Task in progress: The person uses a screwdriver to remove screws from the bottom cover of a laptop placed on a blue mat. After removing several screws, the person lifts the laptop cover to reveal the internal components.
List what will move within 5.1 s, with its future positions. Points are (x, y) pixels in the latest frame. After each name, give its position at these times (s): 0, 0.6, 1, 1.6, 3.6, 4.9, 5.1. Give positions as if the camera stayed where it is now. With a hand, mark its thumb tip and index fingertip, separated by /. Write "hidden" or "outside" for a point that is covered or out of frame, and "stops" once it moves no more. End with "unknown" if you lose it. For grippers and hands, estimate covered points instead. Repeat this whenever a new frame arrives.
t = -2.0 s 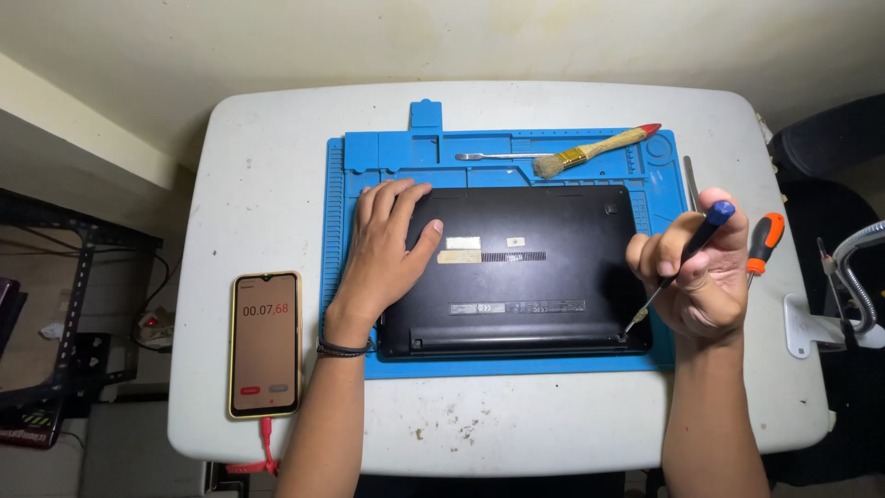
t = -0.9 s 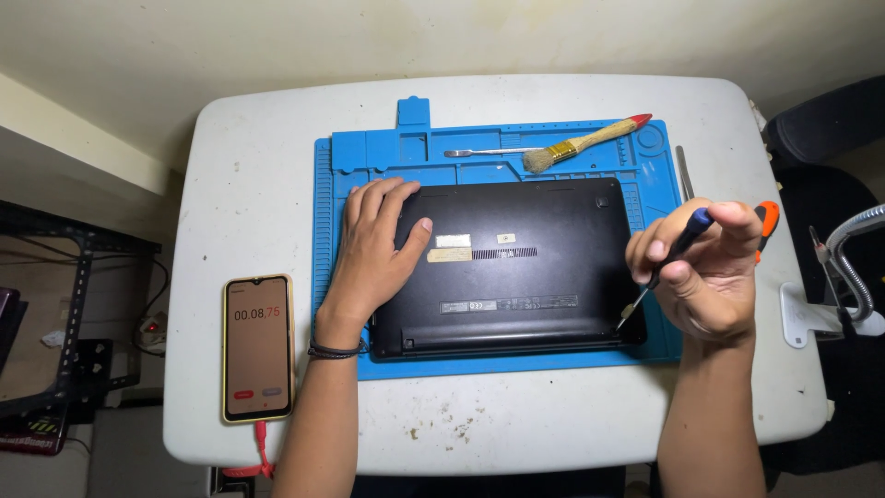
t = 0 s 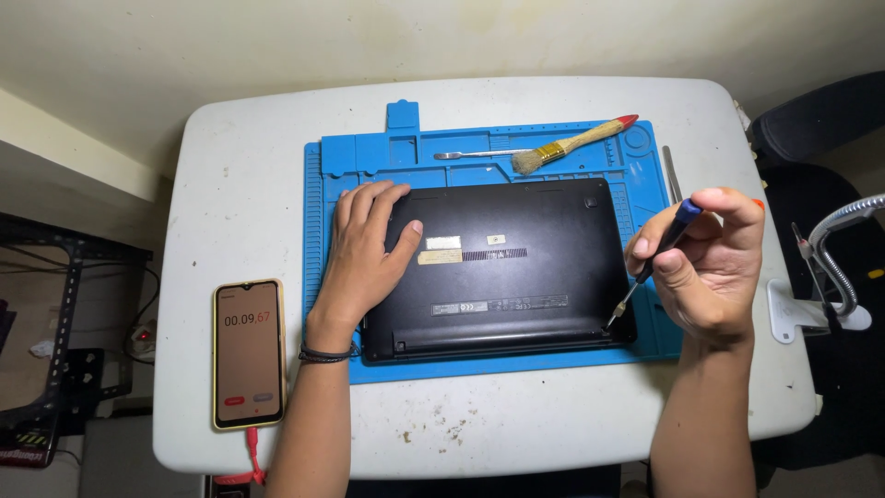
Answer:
black precision screwdriver with blue cap: (657, 259) (658, 260) (660, 260) (657, 271) (677, 277) (684, 296) (673, 293)
left hand: (413, 224)/(408, 190) (413, 225)/(408, 190) (413, 225)/(408, 190) (442, 242)/(444, 205) stops
right hand: (663, 258)/(699, 203) (668, 258)/(705, 206) (653, 263)/(713, 218) (654, 293)/(705, 235) (675, 273)/(697, 228) (705, 303)/(712, 271) (676, 286)/(709, 253)

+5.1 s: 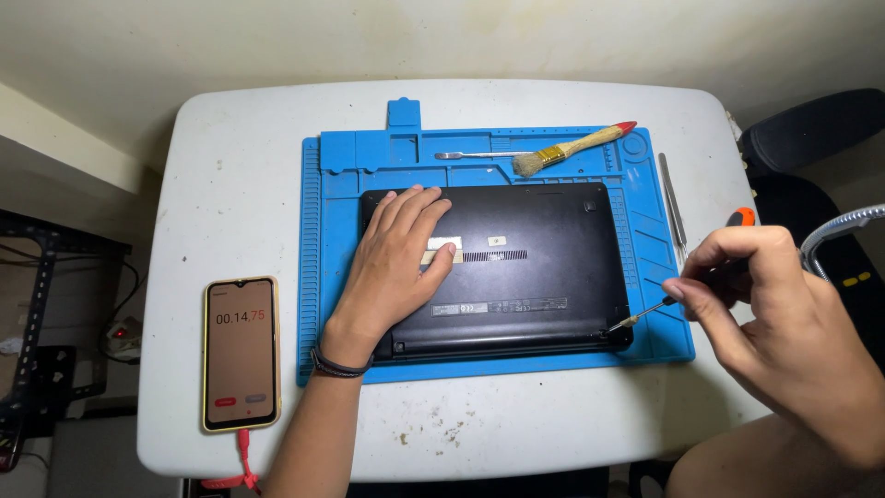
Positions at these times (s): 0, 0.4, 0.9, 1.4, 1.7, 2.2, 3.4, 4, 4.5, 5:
black precision screwdriver with blue cap: (675, 297) (690, 300) (689, 309) (689, 309) (690, 310) (690, 309) (556, 237) (543, 243) (535, 266) (472, 307)
left hand: (448, 246)/(450, 203) (448, 246)/(450, 203) (448, 246)/(450, 203) (448, 246)/(450, 203) (448, 246)/(450, 204) (448, 245)/(450, 204) (469, 255)/(487, 233) (464, 262)/(465, 261) (460, 278)/(449, 285) (424, 244)/(435, 252)
right hand: (678, 291)/(711, 258) (710, 310)/(742, 282) (708, 316)/(738, 294) (711, 314)/(746, 295) (713, 313)/(748, 298) (715, 310)/(757, 303) (568, 234)/(619, 218) (553, 242)/(606, 222) (545, 262)/(595, 219) (484, 305)/(515, 268)

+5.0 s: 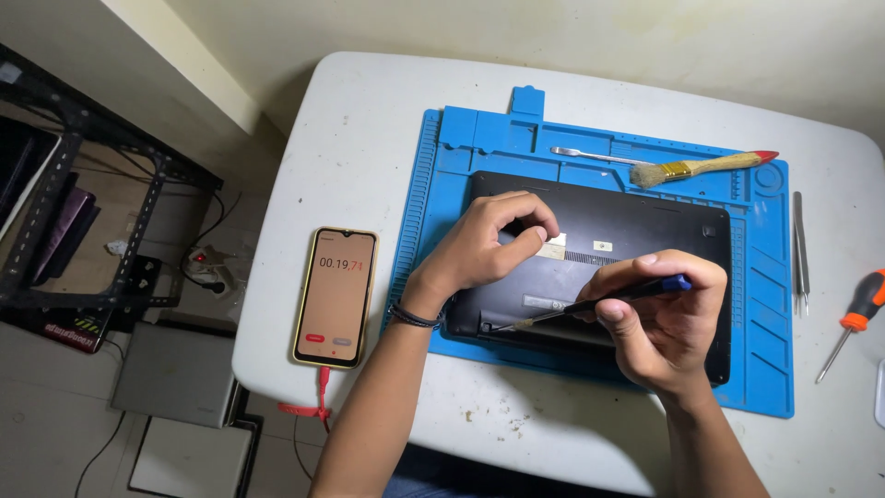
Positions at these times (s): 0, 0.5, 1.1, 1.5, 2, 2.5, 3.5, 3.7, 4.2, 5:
black precision screwdriver with blue cap: (592, 303) (539, 290) (490, 301) (515, 276) (547, 261) (549, 282) (548, 291) (555, 290) (553, 287) (566, 284)
right hand: (605, 304)/(650, 274) (526, 302)/(537, 254) (501, 306)/(483, 300) (520, 279)/(510, 249) (535, 276)/(555, 234) (570, 286)/(565, 266) (576, 289)/(577, 281) (564, 309)/(582, 280) (573, 283)/(589, 269) (586, 284)/(606, 260)

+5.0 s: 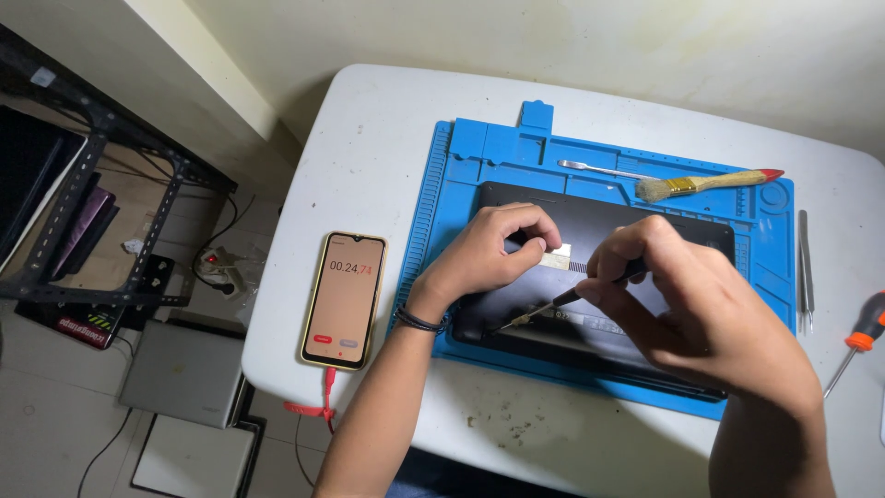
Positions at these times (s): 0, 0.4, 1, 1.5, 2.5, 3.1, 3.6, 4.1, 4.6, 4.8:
black precision screwdriver with blue cap: (573, 293) (682, 242) (684, 246) (683, 251) (724, 235) (700, 236) (700, 248) (704, 248) (716, 256) (707, 256)
left hand: (540, 242)/(553, 252) (545, 263)/(561, 264) (586, 262)/(592, 254) (603, 280)/(594, 262) (541, 206)/(554, 207) (553, 260)/(586, 233) (556, 266)/(587, 250) stops
right hand: (592, 294)/(613, 271) (726, 218)/(777, 214) (717, 227)/(762, 227) (719, 235)/(761, 225) (759, 218)/(804, 198) (726, 232)/(747, 214) (716, 244)/(751, 225) (728, 234)/(777, 234) (747, 266)/(773, 247) (724, 254)/(777, 239)

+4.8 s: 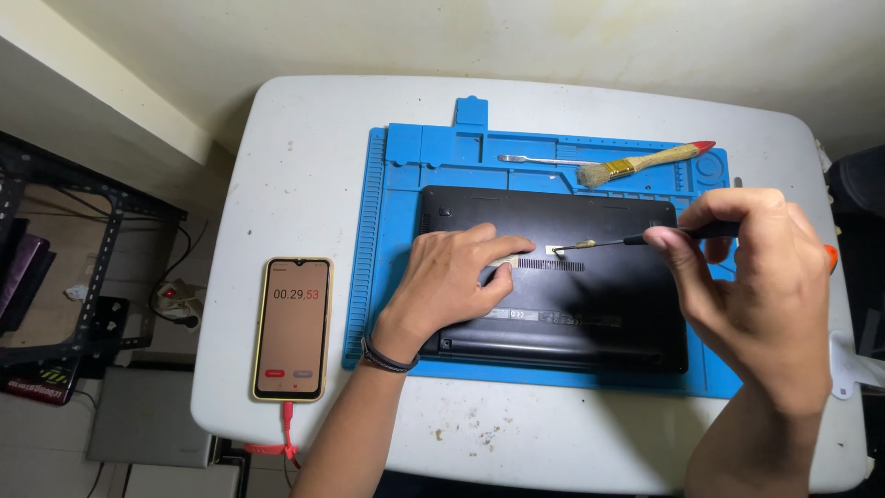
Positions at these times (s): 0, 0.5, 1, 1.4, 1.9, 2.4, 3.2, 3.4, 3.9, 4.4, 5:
black precision screwdriver with blue cap: (640, 241) (653, 237) (652, 234) (662, 232) (664, 235) (640, 232) (609, 239) (608, 237) (601, 244) (611, 242) (605, 236)
left hand: (499, 265)/(530, 247) (499, 265)/(530, 246) (499, 264)/(530, 245) (508, 261)/(521, 238) (521, 264)/(525, 238) (524, 250)/(534, 234) (529, 255)/(533, 242) (520, 254)/(523, 245) (521, 256)/(526, 250) (520, 259)/(522, 257) (531, 278)/(522, 241)
right hand: (655, 237)/(701, 218) (670, 241)/(708, 212) (676, 221)/(725, 216) (692, 218)/(739, 217) (703, 219)/(762, 218) (672, 213)/(728, 207) (631, 223)/(680, 223) (633, 222)/(684, 222) (624, 229)/(675, 226) (639, 224)/(692, 226) (631, 217)/(682, 207)

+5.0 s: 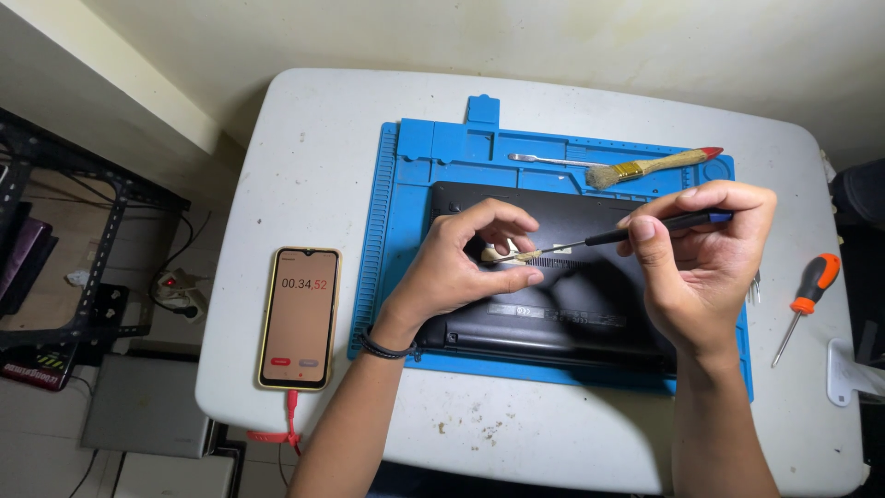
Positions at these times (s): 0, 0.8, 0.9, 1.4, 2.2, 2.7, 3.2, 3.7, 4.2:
black precision screwdriver with blue cap: (617, 235) (605, 233) (581, 251) (498, 313) (489, 149) (454, 130) (451, 130) (461, 122) (469, 136)
left hand: (541, 275)/(534, 238) (511, 246)/(527, 234) (496, 235)/(517, 231) (478, 220)/(507, 223) (447, 214)/(434, 191) (443, 215)/(433, 194) (449, 215)/(435, 195) stops
right hand: (643, 217)/(695, 208) (630, 218)/(674, 209) (611, 233)/(660, 218) (506, 297)/(527, 269) (519, 131)/(526, 96) (474, 98)/(466, 50) (460, 98)/(439, 45) (475, 90)/(479, 68) (508, 123)/(479, 91)

